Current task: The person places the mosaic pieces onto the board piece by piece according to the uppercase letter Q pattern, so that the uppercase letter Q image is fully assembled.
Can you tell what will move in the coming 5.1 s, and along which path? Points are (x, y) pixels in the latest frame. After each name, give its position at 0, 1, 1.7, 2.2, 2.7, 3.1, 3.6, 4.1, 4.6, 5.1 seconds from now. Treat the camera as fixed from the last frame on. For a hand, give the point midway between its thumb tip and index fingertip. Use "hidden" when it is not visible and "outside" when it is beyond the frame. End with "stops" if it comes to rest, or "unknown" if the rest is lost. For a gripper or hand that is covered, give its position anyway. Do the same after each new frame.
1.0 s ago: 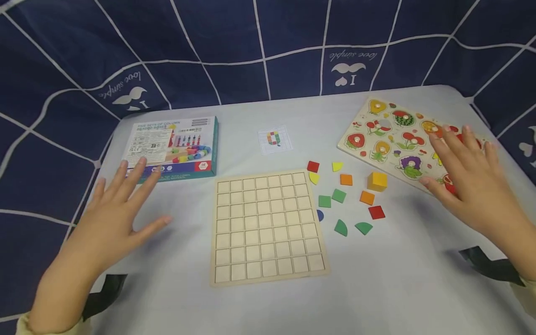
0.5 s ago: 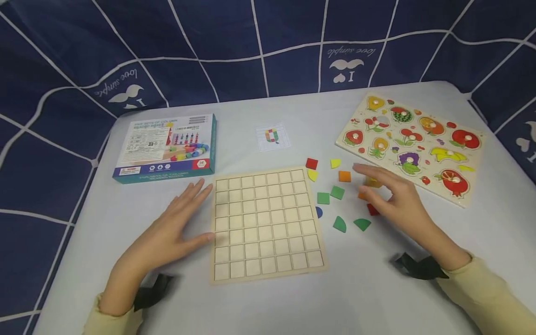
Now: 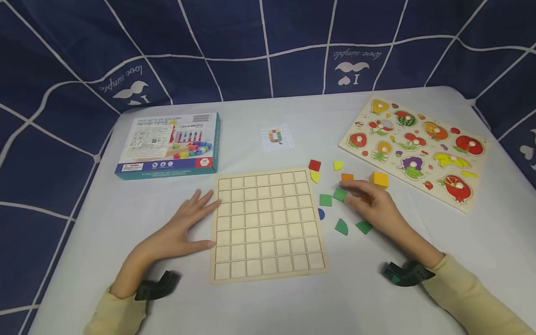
green square tile: (340, 195) (338, 192) (280, 213) stops
green square tile: (326, 200) (326, 200) (326, 200) (326, 200) (326, 200) (326, 200) (325, 198) (321, 197) (284, 197) (276, 200)
right hand: (343, 193) (338, 194) (276, 214) (274, 217) (306, 193) (323, 196) (320, 199) (315, 199) (277, 200) (269, 203)

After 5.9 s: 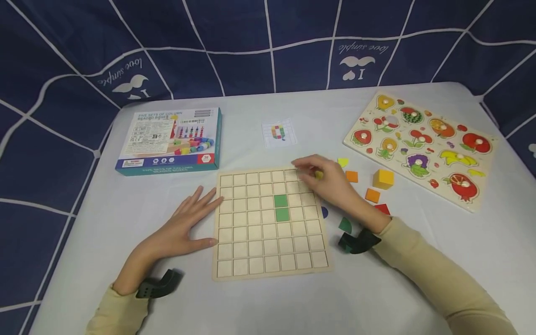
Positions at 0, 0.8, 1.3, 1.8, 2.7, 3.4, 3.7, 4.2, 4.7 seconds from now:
red square tile: (318, 162) (319, 162) (321, 165) (317, 170) (269, 231) stops
right hand: (294, 171) (315, 161) (314, 162) (312, 159) (260, 227) (274, 218) (305, 187) (319, 175) (316, 177)

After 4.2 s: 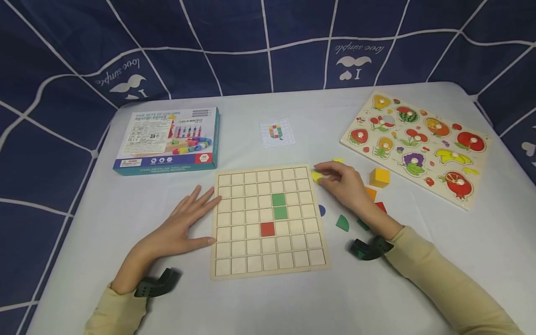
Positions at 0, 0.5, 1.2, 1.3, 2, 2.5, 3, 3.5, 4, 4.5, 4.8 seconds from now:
yellow quarter-circle tile: (317, 176) (316, 176) (300, 181) (289, 183) (251, 188) stops
right hand: (316, 174) (313, 176) (296, 181) (284, 184) (243, 189) (240, 191) (243, 192) (245, 189) (245, 189) (256, 182) (311, 161)

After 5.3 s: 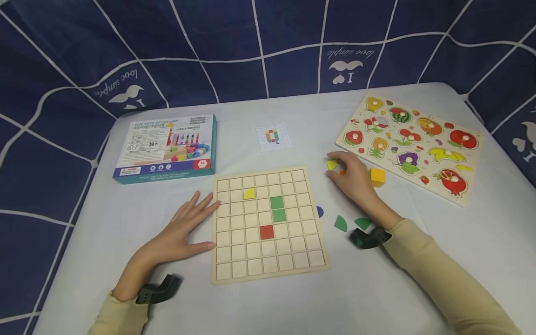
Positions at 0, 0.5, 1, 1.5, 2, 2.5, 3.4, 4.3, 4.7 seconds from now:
yellow quarter-circle tile: (332, 165) (328, 165) (318, 165) (320, 165) (300, 168) (274, 185) (273, 191) stops
right hand: (328, 163) (325, 164) (320, 163) (316, 166) (295, 170) (267, 189) (268, 188) (370, 199) (383, 212)

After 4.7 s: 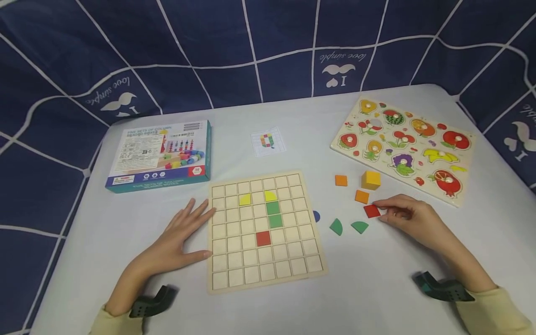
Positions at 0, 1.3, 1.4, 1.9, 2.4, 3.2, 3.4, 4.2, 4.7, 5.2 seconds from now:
red square tile: (372, 211) (277, 198) (266, 195) (258, 195) stops
green quarter-circle tile: (359, 227) (359, 227) (359, 227) (359, 227) (359, 227) (359, 227) (359, 224) (339, 209) (276, 210) (261, 221)
right hand: (379, 214) (280, 201) (268, 198) (258, 198) (260, 197) (360, 210) (359, 226) (335, 216) (275, 212) (261, 222)

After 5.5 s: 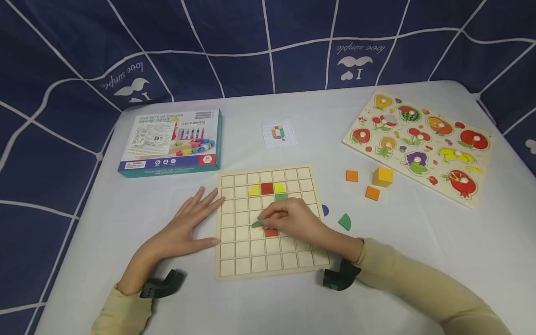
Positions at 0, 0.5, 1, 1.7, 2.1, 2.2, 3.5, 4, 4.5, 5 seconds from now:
green quarter-circle tile: (345, 221) (345, 221) (345, 221) (345, 221) (345, 221) (345, 221) (345, 220) (347, 219) (300, 223) (285, 225)
right hand: (258, 226) (255, 233) (256, 239) (256, 235) (254, 235) (254, 234) (345, 224) (344, 226) (294, 229) (277, 233)

